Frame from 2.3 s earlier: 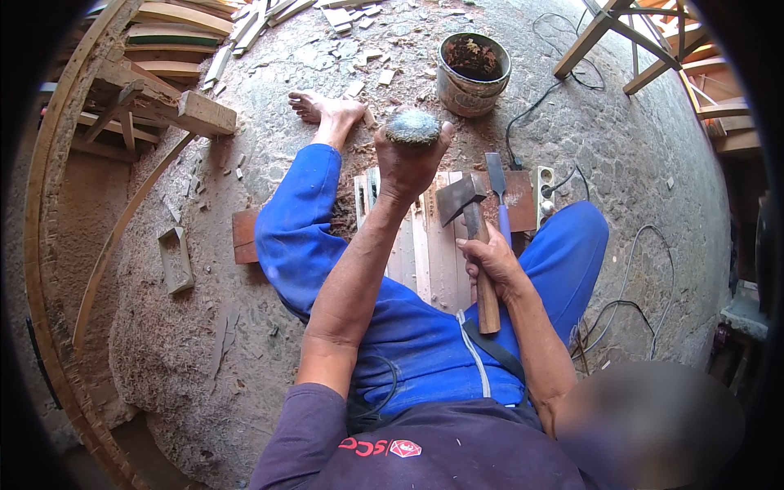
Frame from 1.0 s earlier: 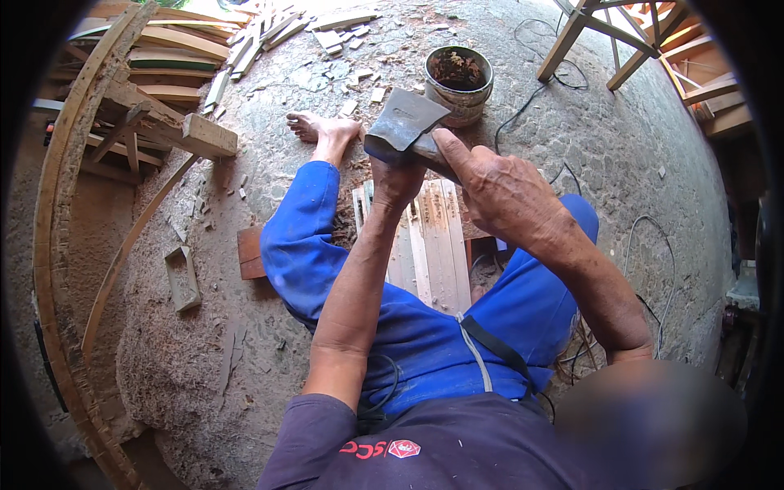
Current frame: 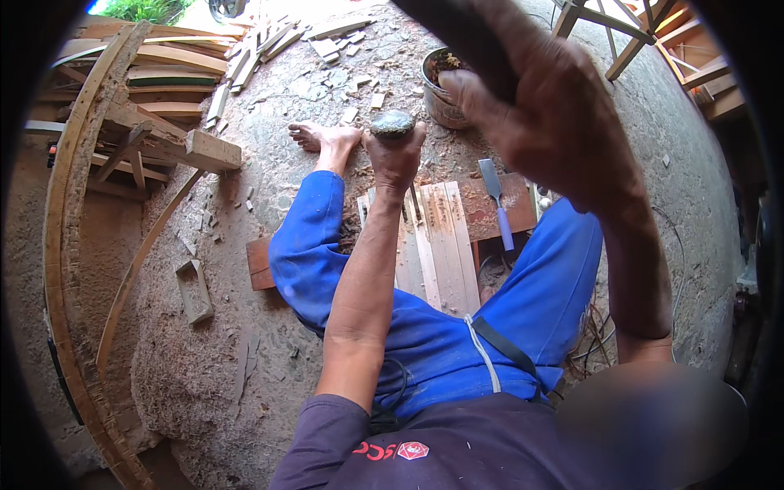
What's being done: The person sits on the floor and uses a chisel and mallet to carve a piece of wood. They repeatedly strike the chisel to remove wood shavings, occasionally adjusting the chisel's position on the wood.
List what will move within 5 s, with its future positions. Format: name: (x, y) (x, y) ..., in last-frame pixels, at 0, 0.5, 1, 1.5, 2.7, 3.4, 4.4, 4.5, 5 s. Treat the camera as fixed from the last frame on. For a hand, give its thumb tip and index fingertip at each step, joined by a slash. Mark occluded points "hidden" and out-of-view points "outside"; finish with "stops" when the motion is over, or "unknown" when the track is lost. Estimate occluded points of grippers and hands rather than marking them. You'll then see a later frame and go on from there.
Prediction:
chisel with frayed wooden handle: (392, 125) (399, 146) (406, 167) (400, 134) (401, 115) (434, 285) (383, 178) (384, 178) (452, 162)
hatchet with wooden handle: (472, 37) (444, 141) (433, 150) (429, 33) (516, 45) (486, 214) stops
left hand: (422, 129)/(417, 130) (429, 133)/(424, 127) (437, 148)/(420, 130) (431, 136)/(421, 135) (426, 114)/(423, 124) (456, 275)/(445, 270) (420, 166)/(404, 173) (422, 166)/(406, 173) (473, 162)/(458, 165)
right hand: (469, 78)/(441, 13) (477, 174)/(448, 122) (484, 178)/(449, 138) (452, 82)/(438, 50) outside (504, 226)/(492, 208) (471, 233)/(470, 216) stops

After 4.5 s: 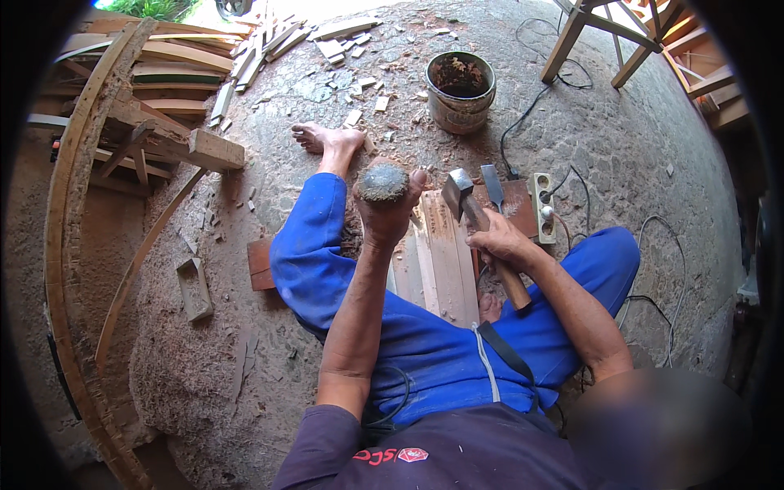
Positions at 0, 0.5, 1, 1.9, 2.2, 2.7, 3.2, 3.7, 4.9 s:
chisel with frayed wooden handle: (382, 185) (451, 170) (411, 165) (409, 202) (418, 188) (412, 188) (427, 211) (394, 149) (393, 149)
hatchet with wooden handle: (478, 218) (482, 216) (509, 171) (454, 210) (687, 115) (470, 214) (479, 265) (480, 256) (478, 254)
left hand: (421, 174)/(405, 181) (472, 170)/(457, 174) (441, 158)/(430, 168) (439, 184)/(433, 173) (445, 185)/(431, 190) (443, 185)/(427, 183) (460, 184)/(439, 189) (433, 142)/(416, 151) (429, 140)/(412, 145)
right hand: (469, 241)/(470, 224) (470, 236)/(473, 225) (489, 217)/(499, 159) (482, 246)/(470, 201) (597, 185)/(658, 88) (473, 252)/(476, 205) (463, 280)/(466, 258) stops

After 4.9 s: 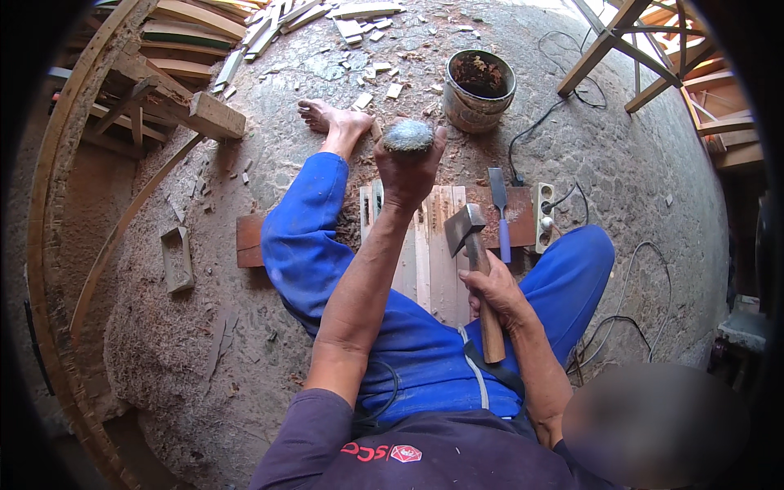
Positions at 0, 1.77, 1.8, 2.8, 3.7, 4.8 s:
chisel with frayed wooden handle: (408, 137) (406, 163) (406, 172) (406, 132) (413, 124) (410, 151)
hatchet with wooden handle: (478, 256) (459, 167) (452, 168) (475, 142) (605, 149) (459, 153)
left hand: (446, 134)/(427, 137) (446, 154)/(434, 137) (445, 154)/(435, 137) (440, 122)/(433, 120) (447, 126)/(434, 127) (441, 131)/(436, 122)
right hand: (461, 274)/(466, 259) (480, 210)/(471, 140) (483, 213)/(468, 146) (496, 184)/(485, 102) (538, 25)/outside (480, 194)/(465, 131)

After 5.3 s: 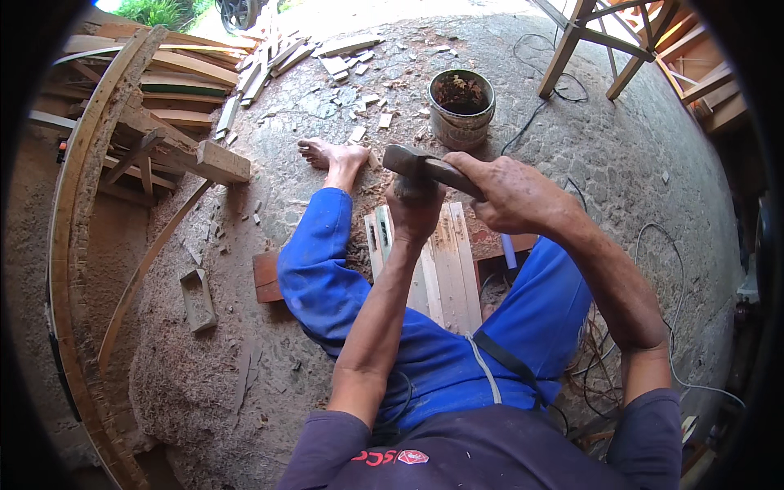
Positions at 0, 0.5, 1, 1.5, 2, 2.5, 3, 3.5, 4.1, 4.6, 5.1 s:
chisel with frayed wooden handle: (414, 190) (409, 148) (402, 135) (400, 141) (396, 132) (396, 133) (408, 135) (400, 146) (293, 155) (378, 182) (397, 177)
hatchet with wooden handle: (447, 174) (507, 90) (459, 24) (485, 223) (475, 250) (474, 249) (477, 248) (476, 250) (444, 299) (481, 234) (482, 236)
left hand: (441, 178)/(429, 159) (437, 148)/(432, 153) (426, 131)/(423, 136) (420, 134)/(414, 138) (413, 133)/(413, 137) (412, 130)/(412, 135) (422, 126)/(422, 129) (418, 147)/(413, 153) (323, 134)/(318, 142) (414, 172)/(398, 169) (426, 169)/(415, 176)
right hand: (479, 201)/(449, 162) (455, 5)/outside (442, 41)/outside (470, 242)/(479, 209) (464, 272)/(468, 253) (461, 265)/(467, 249) (462, 265)/(468, 249) (463, 268)/(467, 254) (463, 319)/(452, 303) (470, 250)/(474, 233) (468, 253)/(470, 238)

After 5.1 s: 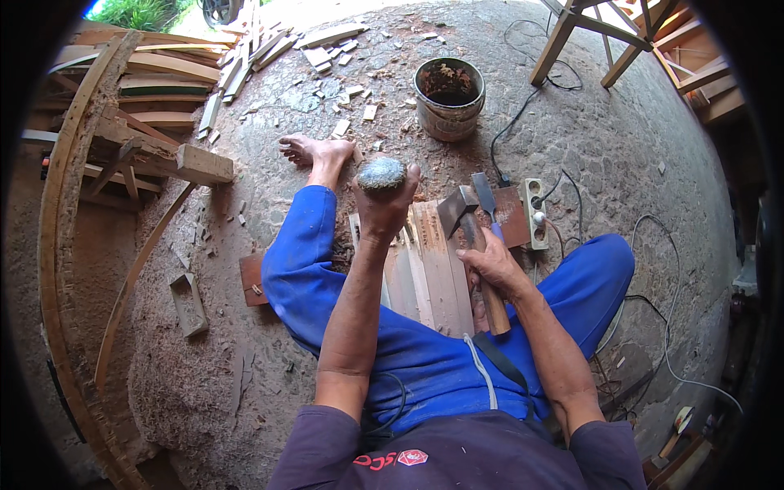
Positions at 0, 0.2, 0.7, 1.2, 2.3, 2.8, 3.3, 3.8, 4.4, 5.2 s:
chisel with frayed wooden handle: (381, 176) (403, 176) (395, 228) (411, 200) (405, 185) (392, 165) (391, 157) (389, 158) (390, 161) (387, 200)
hatchet with wooden handle: (473, 234) (473, 229) (430, 221) (748, 213) (472, 243) (472, 267) (470, 265) (469, 265) (471, 262) (422, 189)
left hand: (412, 166)/(401, 174) (438, 175)/(422, 180) (430, 198)/(422, 187) (440, 202)/(425, 200) (435, 176)/(420, 177) (452, 140)/(422, 147) (428, 147)/(413, 163) (426, 151)/(412, 162) (425, 154)/(410, 159) (422, 170)/(412, 156)
right hand: (458, 253)/(460, 236) (459, 249)/(460, 231) (478, 257)/(450, 202) unknown

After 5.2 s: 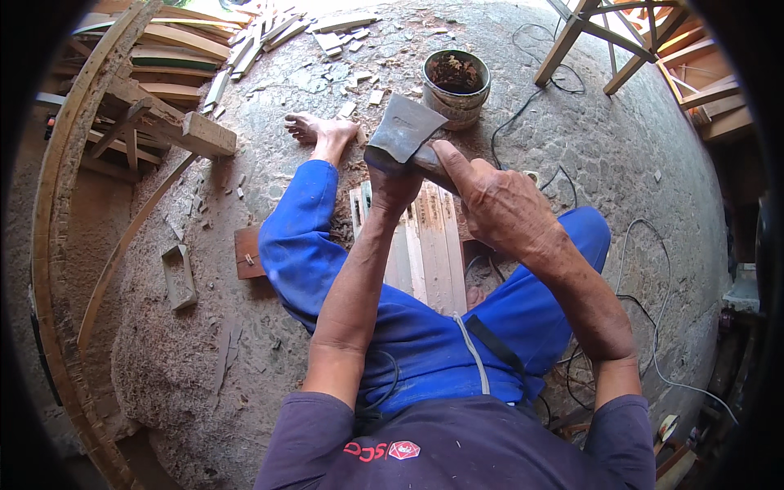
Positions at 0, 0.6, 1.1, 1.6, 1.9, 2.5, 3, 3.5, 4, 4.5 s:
chisel with frayed wooden handle: (392, 171) (393, 141) (393, 135) (395, 153) (400, 133) (397, 126) (385, 109) (407, 188) (398, 150) (392, 109)
hatchet with wooden handle: (429, 159) (458, 77) (569, 45) (441, 152) (490, 36) (577, 111) (441, 58) (445, 175) (427, 136) (422, 66)
left hand: (428, 145)/(420, 131) (426, 138)/(412, 136) (423, 130)/(414, 132) (427, 132)/(421, 126) (428, 134)/(416, 133) (423, 131)/(413, 131) (414, 116)/(409, 118) (433, 152)/(424, 143) (425, 138)/(416, 134) (412, 108)/(407, 106)
right hand: (474, 195)/(448, 140) (469, 126)/(461, 55) (487, 73)/(488, 0) (474, 193)/(456, 127) (473, 102)/(461, 54) outside (478, 120)/(457, 45) (481, 205)/(455, 152) (461, 154)/(449, 122) (447, 118)/(441, 85)

